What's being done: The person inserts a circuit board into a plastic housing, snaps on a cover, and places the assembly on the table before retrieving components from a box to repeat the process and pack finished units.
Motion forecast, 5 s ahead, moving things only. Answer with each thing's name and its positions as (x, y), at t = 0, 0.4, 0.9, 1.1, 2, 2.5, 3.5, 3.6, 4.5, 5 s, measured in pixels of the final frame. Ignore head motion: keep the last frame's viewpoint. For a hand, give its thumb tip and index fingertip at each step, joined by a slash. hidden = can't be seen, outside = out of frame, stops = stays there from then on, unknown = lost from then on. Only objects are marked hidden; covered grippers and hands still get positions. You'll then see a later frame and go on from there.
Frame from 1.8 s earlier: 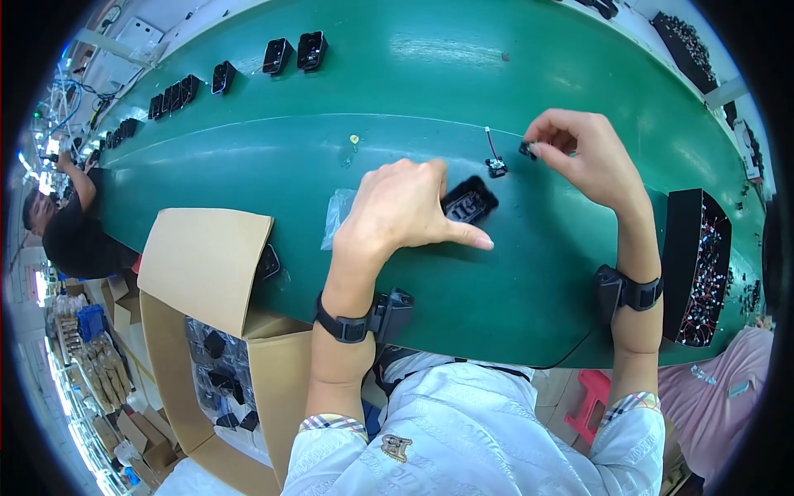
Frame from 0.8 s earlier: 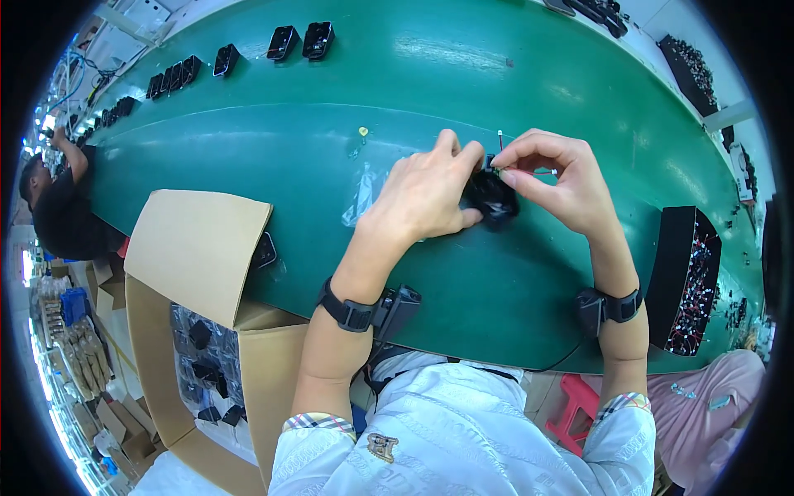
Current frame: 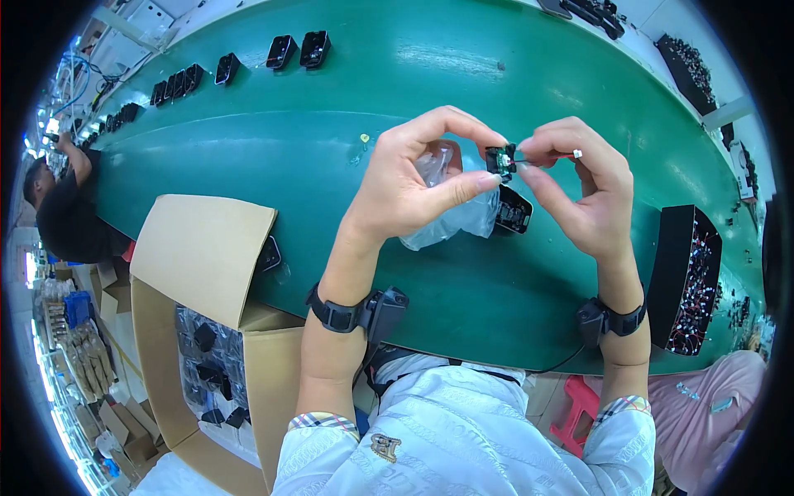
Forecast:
black plastic housing: (512, 210) (512, 210) (510, 221) (494, 206) (485, 221) (479, 206) (482, 191) (481, 187) (486, 174) (481, 179)
small circuit board with wire: (501, 161) (512, 158) (527, 199) (530, 206) (498, 238) (501, 227) (504, 200) (506, 197) (496, 192) (493, 199)
bunch of clear plastic bags: (449, 208) (470, 201) (389, 199) (423, 221) (425, 246) (423, 241) (441, 238) (438, 238) (456, 240) (459, 249)
left hand: (494, 188)/(497, 152) (508, 182)/(499, 150) (493, 242)/(497, 185) (482, 237)/(495, 179) (458, 241)/(496, 185) (450, 224)/(488, 172) (467, 213)/(476, 159) (465, 211)/(473, 157) (471, 178)/(497, 141) (457, 167)/(494, 150)
right hand: (531, 170)/(533, 151) (526, 170)/(528, 149) (546, 199)/(545, 188) (546, 210)/(548, 199) (521, 250)/(531, 235) (524, 229)/(534, 216) (525, 200)/(528, 188) (523, 203)/(529, 192) (506, 201)/(522, 196) (512, 209)/(520, 202)

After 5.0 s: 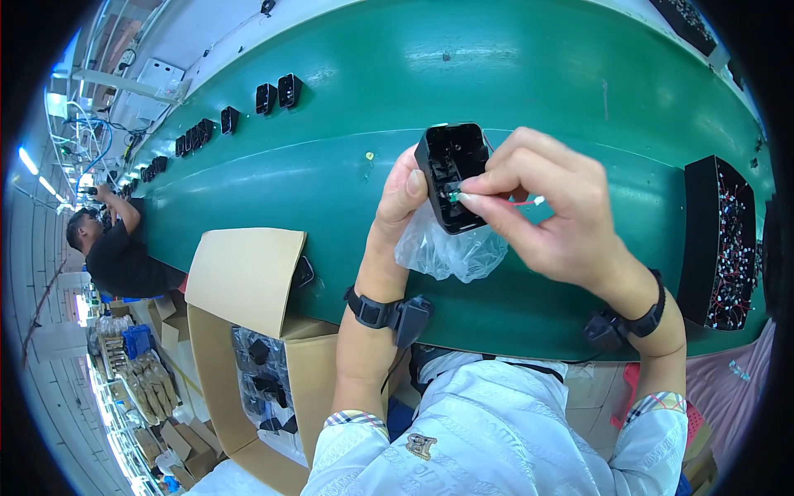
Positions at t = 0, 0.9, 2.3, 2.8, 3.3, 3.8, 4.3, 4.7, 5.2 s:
black plastic housing: (454, 176) (461, 153) (510, 70) (488, 73) (488, 73) (488, 73) (488, 73) (488, 73) hidden
bunch of clear plastic bags: (450, 246) (447, 229) (435, 194) (440, 180) (493, 231) (493, 231) (490, 273) (393, 427) (382, 480)
left hand: (412, 174)/(468, 144) (438, 157)/(468, 129) (405, 105)/(431, 144) (442, 130)/(425, 137) (472, 182)/(452, 149) (454, 164)/(439, 147) (473, 278)/(463, 270) (346, 423)/(347, 416) (333, 488)/(338, 479)
right hand: (477, 200)/(479, 192) (492, 204)/(481, 167) (517, 93)/(517, 76) (514, 139)/(513, 102) (520, 167)/(513, 150) (522, 166)/(513, 142) (467, 294)/(447, 269) (351, 455)/(332, 448) (305, 416)/(296, 409)

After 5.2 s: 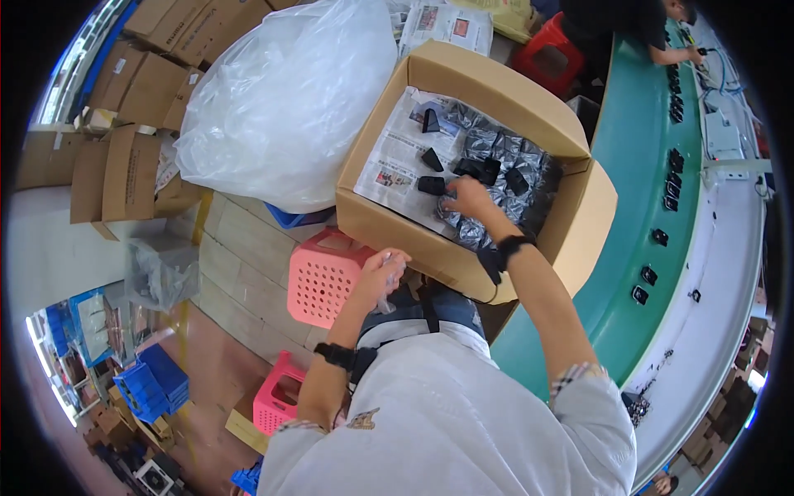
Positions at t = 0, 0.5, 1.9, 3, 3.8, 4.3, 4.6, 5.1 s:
bunch of clear plastic bags: (387, 283) (371, 327) (329, 350) hidden hidden hidden hidden (409, 340)
black plastic housing: hidden hidden (404, 258) (484, 267) (436, 235) (369, 249) (342, 261) (470, 359)
black plastic housing: hidden hidden (381, 243) (381, 243) (396, 237) (358, 252) (329, 261) (463, 345)
black plastic housing: hidden hidden (378, 227) (378, 227) (396, 236) (356, 238) (337, 247) (488, 342)
left hand: (400, 258)/(406, 261) (367, 304)/(371, 306) (317, 334)/(313, 325) (378, 276)/(370, 269) (410, 248)/(410, 242) (374, 262)/(375, 261) (342, 277)/(338, 274) (437, 347)/(442, 336)
right hand: (445, 204)/(449, 188) (469, 209)/(470, 201) (320, 310)/(320, 296) (484, 282)/(487, 278) (435, 238)/(446, 234) (377, 245)/(375, 242) (345, 262)/(341, 254) (463, 335)/(463, 326)

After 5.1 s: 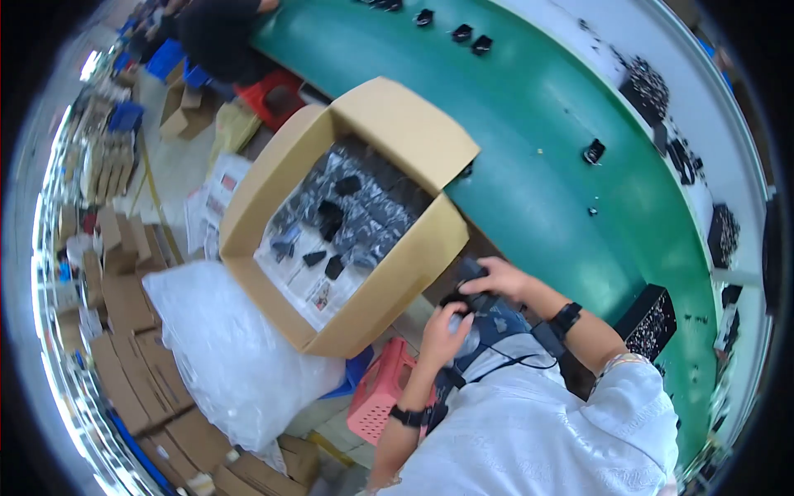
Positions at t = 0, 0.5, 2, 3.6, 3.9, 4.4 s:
bunch of clear plastic bags: (463, 337) (515, 240) (329, 313) (332, 300) (333, 303) (313, 300)
black plastic housing: (479, 298) (548, 213) (526, 213) stops
black plastic housing: (454, 304) (530, 202) (524, 213) stops
black plastic housing: (470, 270) (548, 188) (545, 198) stops
black housing with clear wrapper: hidden hidden (339, 243) (321, 268) (322, 270) (294, 291)
black housing with clear wrapper: hidden hidden (291, 215) (291, 215) (291, 215) (278, 245)
left hand: (471, 318)/(463, 308) (521, 226)/(520, 203) (321, 295)/(320, 303) (297, 276)/(320, 269) (314, 288)/(323, 297) (303, 300)/(302, 309)
right hand: (464, 289)/(463, 281) (546, 221)/(557, 202) (345, 244)/(342, 237) (325, 272)/(331, 273) (331, 255)/(328, 251) (283, 238)/(282, 233)

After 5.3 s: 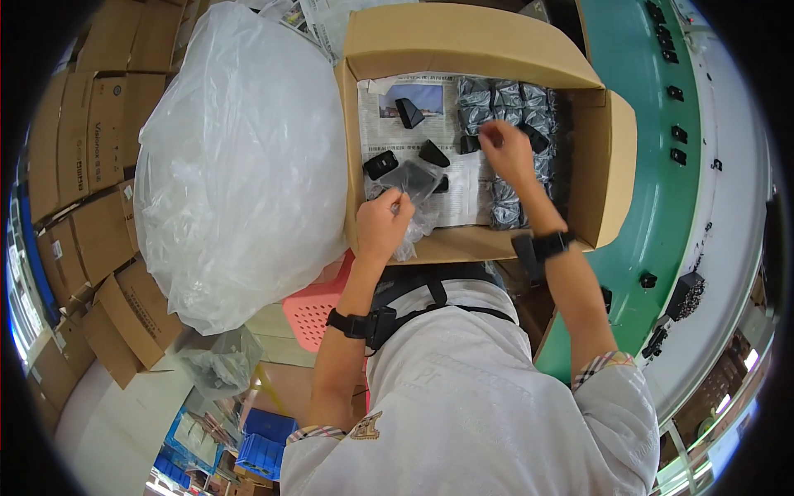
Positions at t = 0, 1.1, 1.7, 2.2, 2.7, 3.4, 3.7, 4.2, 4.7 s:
bunch of clear plastic bags: (413, 223) (439, 208) (419, 202) (414, 210) (399, 202) (407, 219) (385, 199) (394, 211) (407, 230)
bunch of black housings with clear wrappers: (474, 93) (474, 93) (456, 117) (440, 137) (455, 182) (469, 217) (455, 202) (460, 198) (447, 200)
left hand: (407, 198)/(404, 207) (446, 189)/(431, 174) (416, 184)/(410, 191) (404, 182)/(399, 184) (374, 160)/(396, 159) (398, 169)/(407, 179) (409, 182)/(410, 183) (431, 188)/(435, 186) (415, 203)/(414, 193)
right hand: (480, 142)/(481, 130) (443, 192)/(450, 186) (456, 92)/(455, 76) (465, 140)/(470, 139) (481, 161)/(480, 166) (481, 175)/(475, 162) (491, 157)/(482, 142) (477, 158)/(473, 150) (482, 169)/(477, 163)

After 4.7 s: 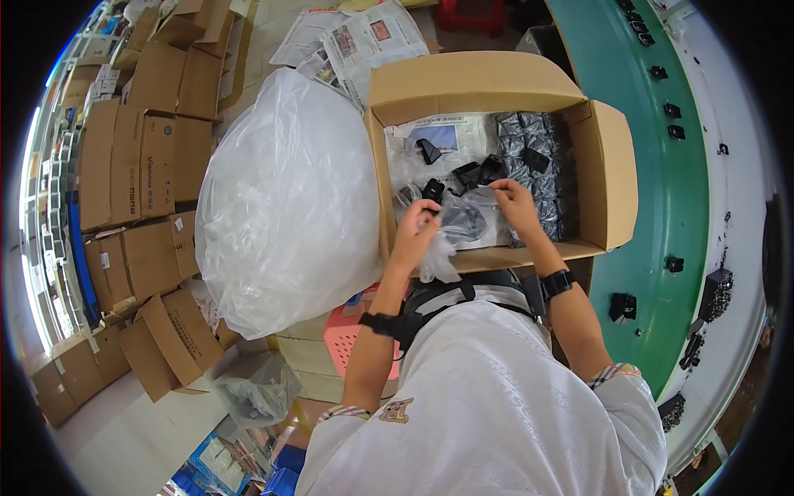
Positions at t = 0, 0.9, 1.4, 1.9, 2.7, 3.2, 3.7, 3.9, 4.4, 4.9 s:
bunch of clear plastic bags: (433, 246) (410, 258) (429, 245) (440, 246) (445, 245) (452, 241) (453, 244) (447, 238) (435, 239) (429, 228)
bunch of black housings with clear wrappers: hidden hidden (520, 229) (509, 211) (505, 226) (499, 222) (478, 212) (474, 223) (458, 234) (472, 241)
left hand: (439, 223)/(437, 215) (427, 240)/(418, 232) (428, 207)/(442, 222) (443, 233)/(438, 221) (450, 239)/(442, 228) (454, 233)/(445, 222) (462, 214)/(477, 227) (462, 219)/(468, 223) (438, 204)/(441, 225) (430, 215)/(421, 225)
right hand: (496, 192)/(491, 189) (449, 200)/(448, 197) (422, 231)/(425, 232) (506, 237)/(500, 225) (504, 227)/(503, 221) (512, 216)/(512, 209) (497, 214)/(494, 211) (491, 222)/(488, 220) (470, 253)/(468, 251) (479, 245)/(479, 238)

